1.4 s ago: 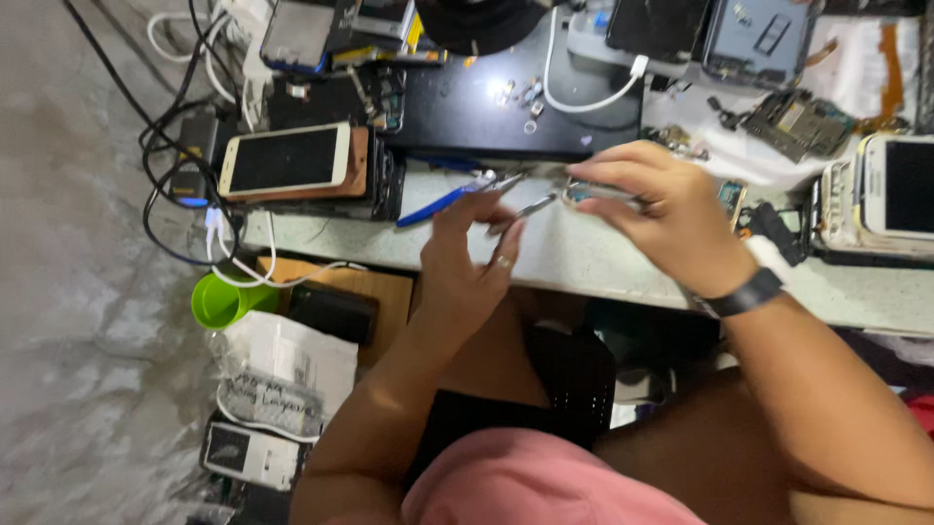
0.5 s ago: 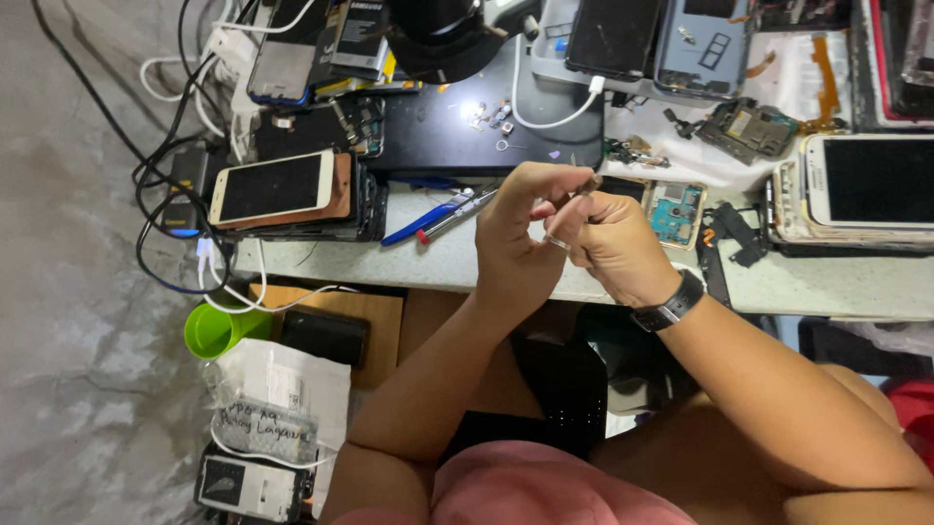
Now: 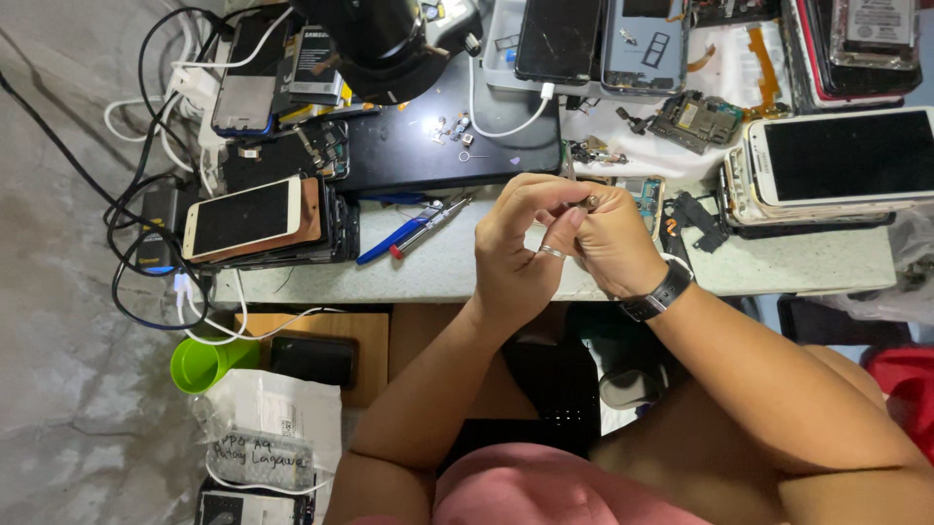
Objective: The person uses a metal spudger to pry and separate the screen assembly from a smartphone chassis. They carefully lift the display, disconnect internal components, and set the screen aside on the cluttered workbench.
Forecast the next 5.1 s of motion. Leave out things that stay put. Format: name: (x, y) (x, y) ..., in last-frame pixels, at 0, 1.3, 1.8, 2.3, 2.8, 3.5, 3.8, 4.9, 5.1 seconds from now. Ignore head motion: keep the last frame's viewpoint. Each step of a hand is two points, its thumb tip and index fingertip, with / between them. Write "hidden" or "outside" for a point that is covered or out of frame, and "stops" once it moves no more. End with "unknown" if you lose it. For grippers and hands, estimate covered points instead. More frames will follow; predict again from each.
opened gold smartphone chassis: (601, 207) (601, 207) (601, 207) (566, 199) (596, 193) (586, 209) (582, 207) (572, 177) (575, 177)
thin metal spudger: hidden (566, 170) (472, 207) (375, 245) (488, 247) (502, 270) (503, 270) (491, 215) (491, 216)
silver craft knife handle with brass tip: (575, 206) (419, 107) (407, 109) stops
left hand: (578, 210)/(577, 188) (420, 121)/(413, 98) (494, 259)/(495, 237) (404, 249)/(393, 241) (513, 211)/(518, 198) (514, 235)/(533, 219) (513, 236)/(528, 215) (532, 209)/(519, 191) (536, 202)/(512, 193)
right hand: (552, 209)/(544, 198) (574, 181)/(545, 181) (514, 251)/(505, 242) (584, 231)/(585, 200) (605, 227)/(608, 202) (598, 247)/(606, 226) (593, 243)/(602, 219) (612, 177)/(600, 172) (612, 177)/(599, 172)

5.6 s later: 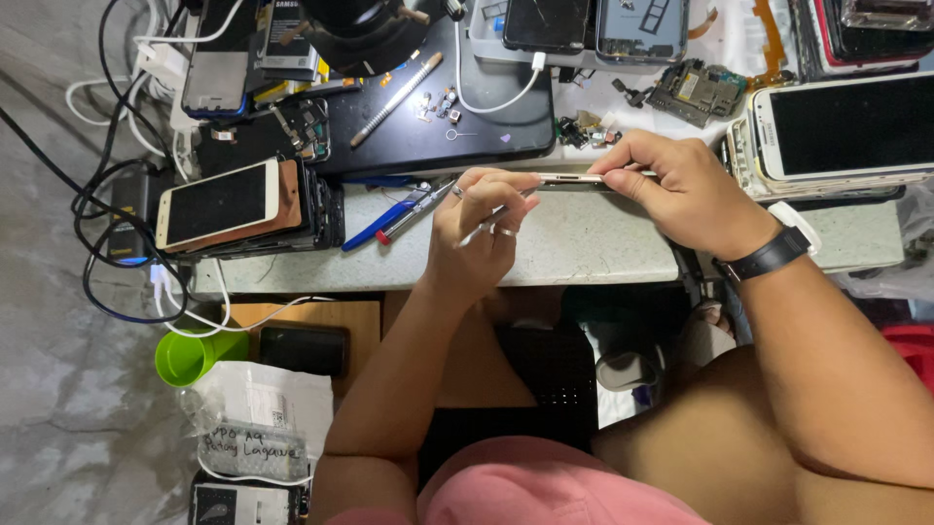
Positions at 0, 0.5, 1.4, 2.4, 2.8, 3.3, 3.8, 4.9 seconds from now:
opened gold smartphone chassis: (569, 179) (569, 188) (574, 189) (582, 189) (578, 189) (574, 188) (577, 185) (586, 189)
thin metal spudger: (498, 214) (487, 206) (520, 234) (517, 254) (519, 223) (514, 201) (505, 255) (527, 196)
left hand: (533, 197)/(517, 195) (528, 197)/(515, 196) (558, 212)/(548, 207) (555, 227)/(547, 221) (555, 209)/(548, 207) (547, 204)/(537, 200) (548, 232)/(546, 227) (564, 192)/(552, 193)

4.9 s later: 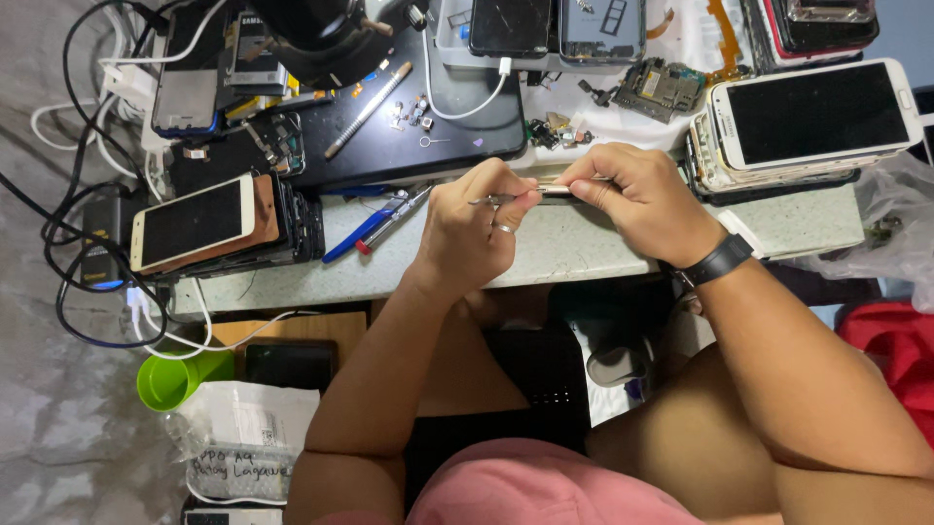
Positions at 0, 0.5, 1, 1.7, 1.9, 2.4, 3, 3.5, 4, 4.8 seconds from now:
opened gold smartphone chassis: (555, 190) (549, 181) (547, 181) (556, 182) (556, 182) (554, 184) (559, 184) (559, 187) (548, 222) (548, 215)
thin metal spudger: (496, 200) (502, 251) (501, 233) (510, 184) (509, 182) (521, 230) (527, 199) (528, 199) (477, 291) (512, 256)
left hand: (532, 194)/(520, 195) (543, 218)/(536, 211) (543, 203)/(536, 197) (548, 180)/(528, 179) (547, 178)/(528, 178) (557, 208)/(548, 202) (531, 214)/(553, 192) (542, 204)/(542, 199) (505, 270)/(500, 256) (514, 254)/(513, 247)
right hand: (578, 185)/(571, 178) (576, 180)/(569, 177) (575, 177)/(570, 177) (576, 176)/(569, 175) (576, 177)/(570, 176) (576, 182)/(576, 178) (575, 179)/(572, 176) (572, 187)/(571, 183) (567, 261)/(557, 241) (566, 258)/(558, 185)

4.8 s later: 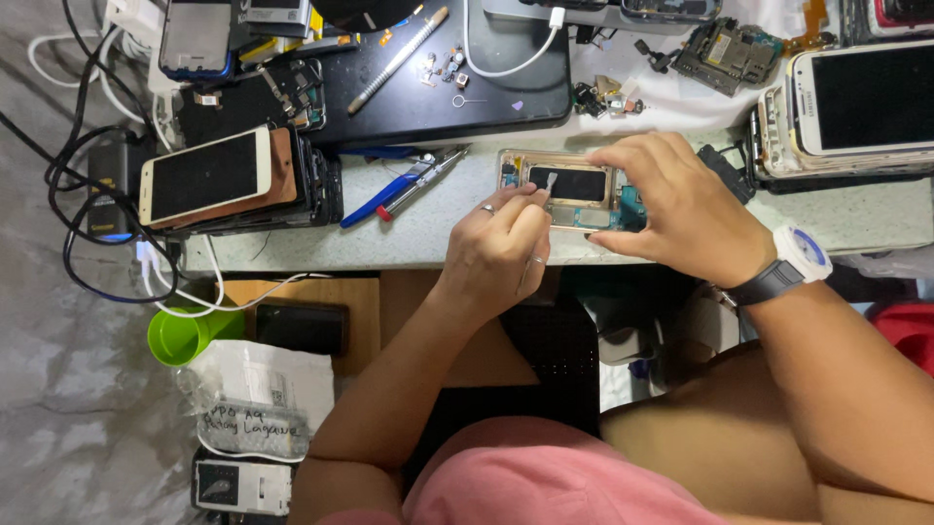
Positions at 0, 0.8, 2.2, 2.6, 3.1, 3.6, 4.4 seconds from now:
thin metal spudger: (537, 233) (535, 231) (560, 227) (558, 232) (546, 231) (562, 223) (547, 215)
left hand: (540, 231)/(540, 223) (546, 224)/(539, 214) (567, 220)/(565, 214) (568, 219)/(567, 212) (563, 215)/(557, 208) (562, 223)/(570, 211) (561, 208)/(568, 191)
right hand: (595, 238)/(596, 157) (591, 236)/(601, 155) (594, 244)/(597, 149) (603, 236)/(602, 156) (600, 242)/(609, 166) (600, 230)/(612, 147) (604, 235)/(616, 158)

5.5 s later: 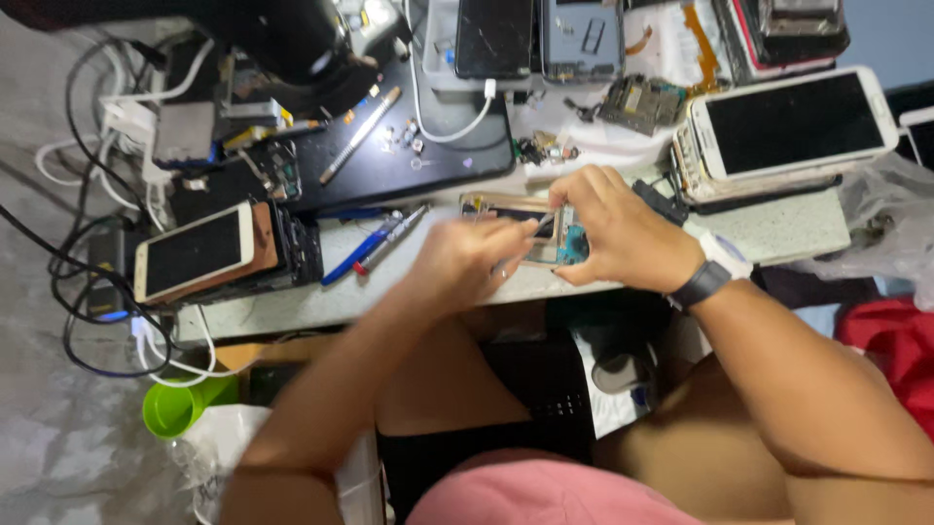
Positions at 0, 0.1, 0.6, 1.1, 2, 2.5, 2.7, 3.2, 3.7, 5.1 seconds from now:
thin metal spudger: (514, 251) (498, 256) (482, 262) (476, 265) (479, 264) (480, 264) (482, 268) (483, 265) (485, 263) (497, 266)
left hand: (519, 254)/(526, 236) (511, 255)/(512, 242) (490, 256)/(488, 245) (487, 254)/(481, 247) (488, 246)/(486, 234) (492, 249)/(491, 240) (492, 252)/(491, 244) (495, 245)/(492, 230) (495, 252)/(492, 237) (507, 253)/(503, 245)
right hand: (562, 269)/(555, 199) (561, 267)/(550, 196) (518, 283)/(519, 188) (511, 270)/(511, 188) (511, 263)/(507, 187) (512, 261)/(510, 188) (510, 261)/(506, 190) stops

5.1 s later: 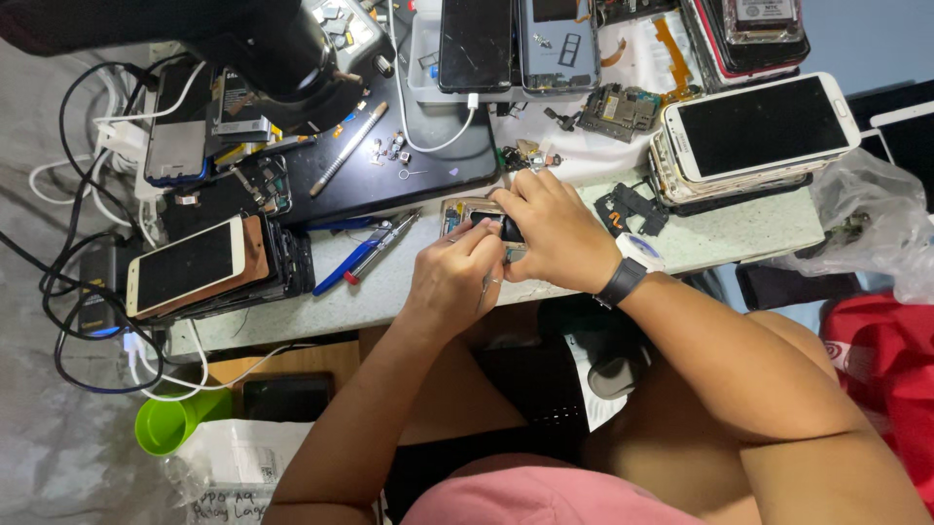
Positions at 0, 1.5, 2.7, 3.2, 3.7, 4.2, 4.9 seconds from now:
opened gold smartphone chassis: (511, 232) (508, 230) (518, 247) (515, 243) (511, 246) (514, 253) (521, 253)
thin metal spudger: (489, 271) (485, 265) (495, 278) (501, 274) (498, 276) (491, 287) (503, 292)
left hand: (498, 258)/(494, 250) (502, 258)/(507, 233) (506, 272)/(506, 264) (504, 279)/(503, 269) (506, 278)/(505, 267) (500, 277)/(501, 267) (503, 297)/(509, 286)
right hand: (501, 268)/(494, 199) (502, 273)/(492, 195) (565, 278)/(525, 205) (566, 281)/(523, 203) (565, 281)/(522, 203) (565, 282)/(522, 209) (580, 275)/(511, 216)

